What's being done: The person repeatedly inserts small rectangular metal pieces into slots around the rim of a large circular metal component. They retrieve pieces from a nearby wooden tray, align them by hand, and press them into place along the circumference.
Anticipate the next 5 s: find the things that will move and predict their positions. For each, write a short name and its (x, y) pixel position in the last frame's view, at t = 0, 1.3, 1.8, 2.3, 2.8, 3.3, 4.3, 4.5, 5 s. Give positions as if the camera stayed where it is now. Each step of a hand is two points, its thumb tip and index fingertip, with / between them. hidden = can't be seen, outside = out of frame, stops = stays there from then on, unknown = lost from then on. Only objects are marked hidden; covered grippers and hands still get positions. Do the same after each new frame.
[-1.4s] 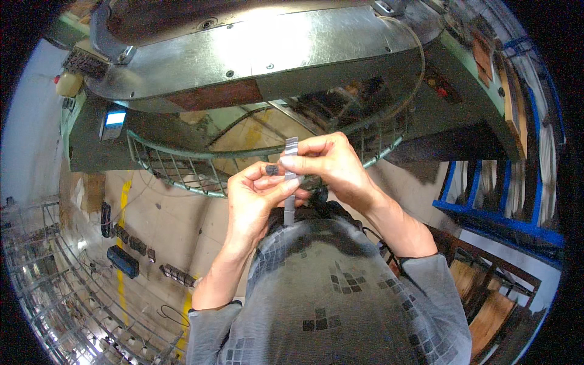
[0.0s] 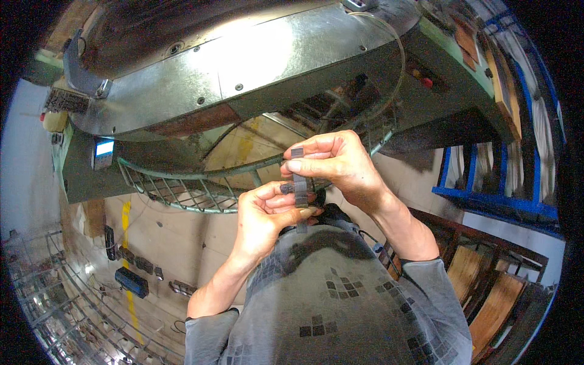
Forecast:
stack of thin metal needles: (300, 187) (307, 203) (304, 199) (300, 193) (300, 191) (300, 191) (293, 177) (291, 178) (287, 166)
small dark metal block: (287, 189) (294, 202) (291, 197) (287, 192) (287, 189) (288, 189) (281, 189) (279, 189) (278, 178)
left hand: (309, 211)/(305, 189) (314, 225)/(311, 202) (311, 219)/(307, 196) (311, 213)/(306, 194) (307, 211)/(303, 192) (307, 211)/(303, 189) (299, 200)/(295, 178) (294, 196)/(290, 176) (303, 188)/(293, 168)
right hand: (292, 165)/(288, 156) (299, 181)/(295, 170) (298, 174)/(293, 168) (293, 168)/(288, 162) (291, 161)/(287, 157) (291, 160)/(287, 156) (325, 146)/(322, 145) (326, 172)/(323, 167) (310, 211)/(306, 204)

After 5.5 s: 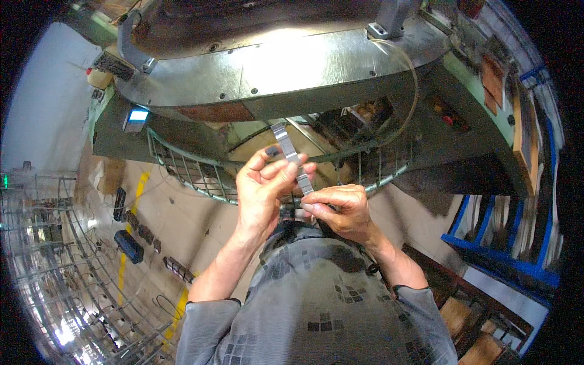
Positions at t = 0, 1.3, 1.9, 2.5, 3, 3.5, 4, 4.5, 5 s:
stack of thin metal needles: (292, 159) (273, 76) (250, 26) (256, 3) outside outside stops
small dark metal block: (272, 151) hidden (220, 7) outside outside hidden hidden hidden hidden
left hand: (295, 166)/(288, 149) (263, 100)/(272, 69) (227, 13)/(228, 7) (240, 3)/outside outside (254, 10)/outside (261, 16)/outside (263, 16)/outside (263, 16)/outside
right hand: (309, 206)/(305, 200) (287, 91)/(285, 86) (261, 36)/(264, 29) (265, 14)/(265, 17) (266, 11)/(268, 19) outside/(269, 4) outside/(272, 3) stops

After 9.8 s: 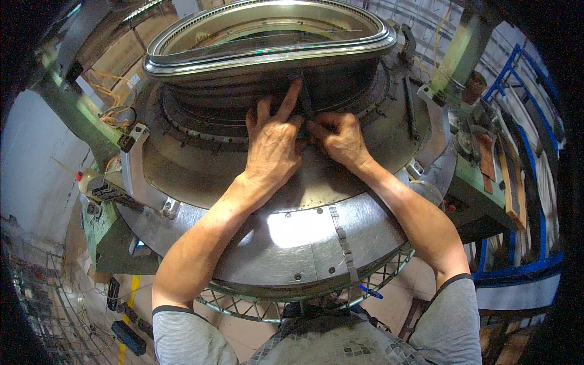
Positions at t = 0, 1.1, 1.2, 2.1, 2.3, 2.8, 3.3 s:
stack of thin metal needles: (306, 98) (306, 99) (306, 99) (299, 112) (302, 109) (292, 93) (294, 94)
left hand: (297, 140)/(302, 117) (294, 138)/(300, 118) (294, 138)/(300, 120) (269, 142)/(293, 109) (277, 139)/(276, 133) (270, 119)/(266, 113) (275, 124)/(275, 113)
right hand: (310, 128)/(309, 126) (309, 123)/(311, 129) (309, 122)/(311, 130) (313, 145)/(314, 141) (312, 140)/(312, 137) (295, 95)/(300, 94) (300, 94)/(314, 93)

